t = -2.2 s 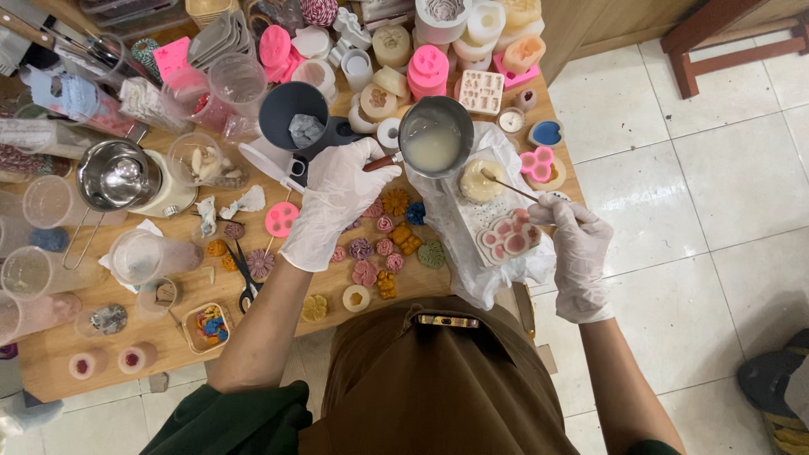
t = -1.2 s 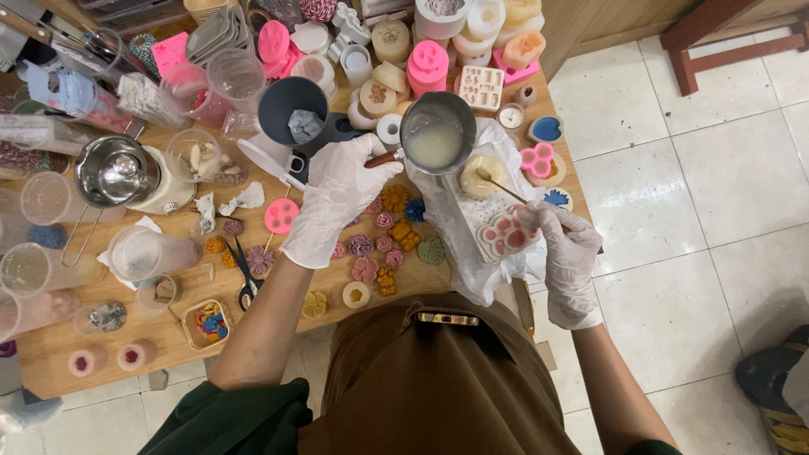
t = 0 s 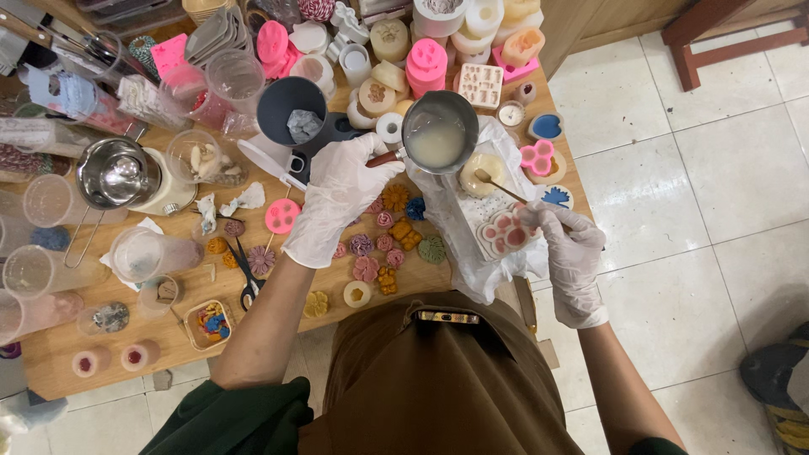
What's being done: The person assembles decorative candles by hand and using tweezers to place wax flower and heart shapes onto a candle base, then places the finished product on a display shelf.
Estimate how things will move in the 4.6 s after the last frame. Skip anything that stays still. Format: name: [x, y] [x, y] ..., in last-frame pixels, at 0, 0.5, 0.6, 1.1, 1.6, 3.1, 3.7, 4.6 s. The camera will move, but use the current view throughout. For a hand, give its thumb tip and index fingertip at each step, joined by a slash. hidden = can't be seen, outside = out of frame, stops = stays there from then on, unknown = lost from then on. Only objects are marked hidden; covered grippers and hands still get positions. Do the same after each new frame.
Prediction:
small metal saucepan with wooden handle: [440, 131] [440, 132] [440, 132] [436, 138] [433, 145] [181, 281] outside outside
long gold spoon: [518, 197] [527, 193] [532, 191] [551, 186] [522, 167] [207, 249] outside outside
left hand: [400, 166]/[392, 143] [403, 166]/[396, 139] [402, 167]/[393, 144] [401, 173]/[385, 166] [399, 180]/[380, 174] [145, 348]/[137, 349] outside outside
right hand: [540, 213]/[532, 206] [553, 207]/[543, 204] [561, 208]/[548, 204] [606, 199]/[586, 198] [559, 185]/[546, 175] [180, 255]/[179, 259] outside outside

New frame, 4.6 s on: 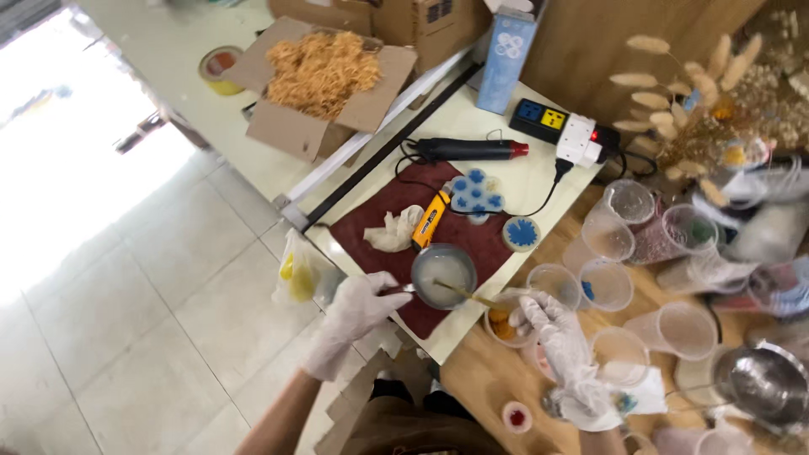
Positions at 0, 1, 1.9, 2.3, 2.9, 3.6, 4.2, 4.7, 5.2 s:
small metal saucepan with wooden handle: [444, 276] [459, 260] stops
long gold spoon: [478, 298] [484, 272] [484, 272] hidden hidden hidden hidden hidden hidden
left hand: [404, 298]/[396, 294] [509, 388]/[535, 371] outside outside outside outside outside outside outside
right hand: [525, 300]/[507, 298] outside outside outside outside outside outside outside outside

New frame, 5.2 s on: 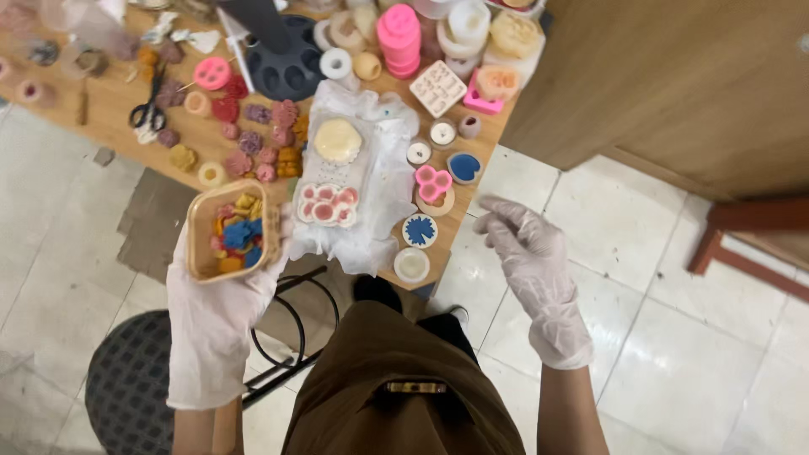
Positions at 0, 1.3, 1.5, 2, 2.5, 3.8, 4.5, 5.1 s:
square tan tub of colorful wax shapes: [229, 231] [393, 378] [376, 388] [352, 356] [350, 320] [424, 210] [407, 214] [421, 216]
left hand: [196, 213]/[249, 198] [359, 416]/[359, 372] [355, 417]/[355, 375] [323, 378]/[325, 347] [305, 338]/[321, 300] [391, 199]/[397, 177] [372, 236]/[381, 203] [388, 231]/[400, 201]
right hand: [491, 226]/[482, 202] [453, 222]/[431, 220] [443, 231]/[420, 230] [450, 198]/[430, 191] [477, 191]/[459, 180] [503, 192]/[481, 187] [416, 199]/[393, 193] [405, 214]/[383, 207]

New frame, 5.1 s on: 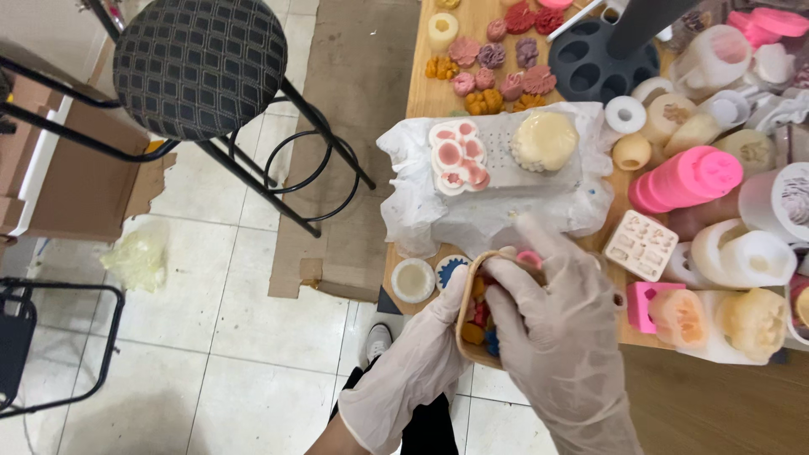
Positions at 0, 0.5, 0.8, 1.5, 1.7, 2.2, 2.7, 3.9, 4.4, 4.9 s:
square tan tub of colorful wax shapes: [493, 311] [481, 313] [460, 302] [427, 305] [423, 298] [417, 284] [451, 265] [447, 272] [403, 231] [293, 165]
small pink wax flower: hidden hidden [500, 271] [564, 120] [550, 122] [536, 129] stops
left hand: [452, 272]/[497, 268] [435, 264]/[484, 271] [420, 250]/[473, 266] [398, 247]/[451, 261] [394, 241]/[447, 255] [393, 226]/[446, 242] [409, 213]/[468, 225] [414, 223]/[466, 238] [362, 190]/[410, 195] [236, 125]/[292, 117]
right hand: [492, 293]/[491, 258] [477, 293]/[484, 276] [516, 278]/[510, 254] [582, 124]/[577, 108] [563, 127]/[564, 110] [583, 103]/[581, 103] [480, 273]/[506, 276] [460, 261]/[464, 235] [604, 282]/[601, 263] [512, 235]/[500, 217]

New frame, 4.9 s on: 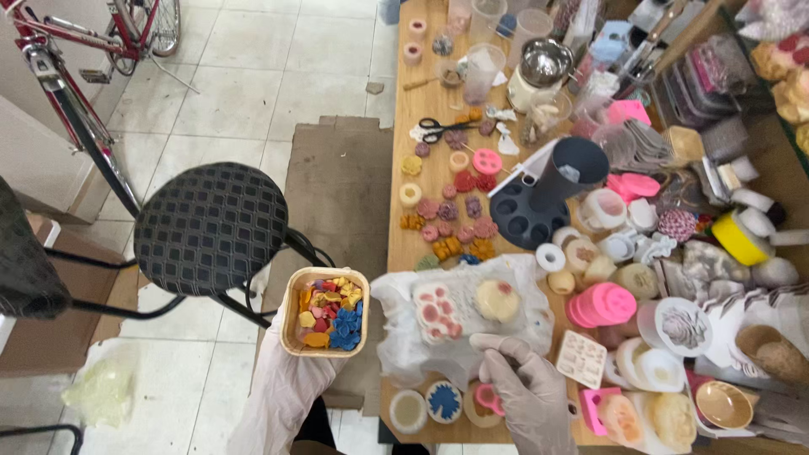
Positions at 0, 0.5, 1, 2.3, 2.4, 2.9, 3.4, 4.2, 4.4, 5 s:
square tan tub of colorful wax shapes: [326, 312] [285, 184] [366, 182] [520, 129] [523, 119] [522, 103] [519, 102] [514, 88] [526, 73] [524, 77]
left hand: [286, 286]/[325, 276] [262, 161]/[298, 161] [348, 156]/[379, 158] [515, 106]/[529, 119] [513, 81]/[526, 98] [456, 21]/[456, 22] [451, 43]/[452, 44] [457, 59]/[455, 64] [458, 57]/[457, 61] [468, 45]/[461, 43]
right hand: [491, 359]/[481, 344] [386, 285]/[384, 272] [456, 314]/[463, 291] [526, 141]/[547, 142] [531, 128]/[551, 127] [527, 109]/[551, 104] [524, 110]/[551, 100] [524, 93]/[544, 91] [532, 78]/[552, 73] [533, 82]/[551, 80]

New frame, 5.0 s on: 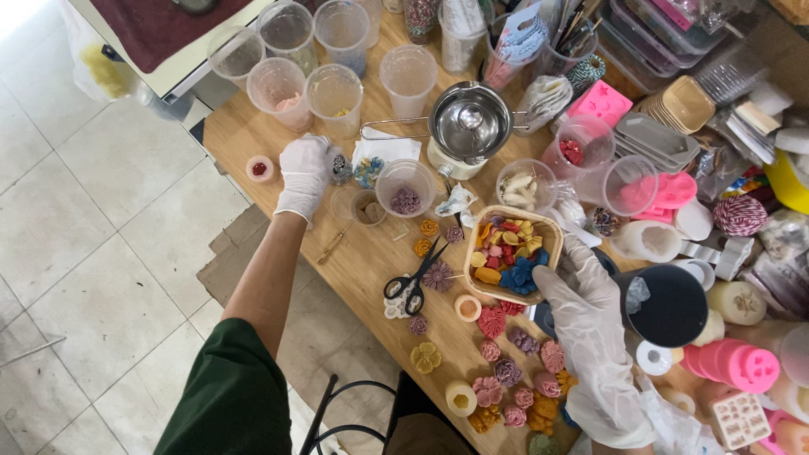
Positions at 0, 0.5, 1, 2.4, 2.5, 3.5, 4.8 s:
square tan tub of colorful wax shapes: [512, 254] [554, 331] outside [503, 315] [502, 315] outside outside
left hand: [339, 149]/[327, 150] [436, 250]/[469, 245] [538, 443]/[546, 427] [340, 149]/[335, 143] [337, 143]/[333, 138] outside outside
right hand: [541, 272]/[550, 235] [589, 355]/[596, 309] outside [530, 327]/[538, 289] [529, 328]/[536, 289] outside outside

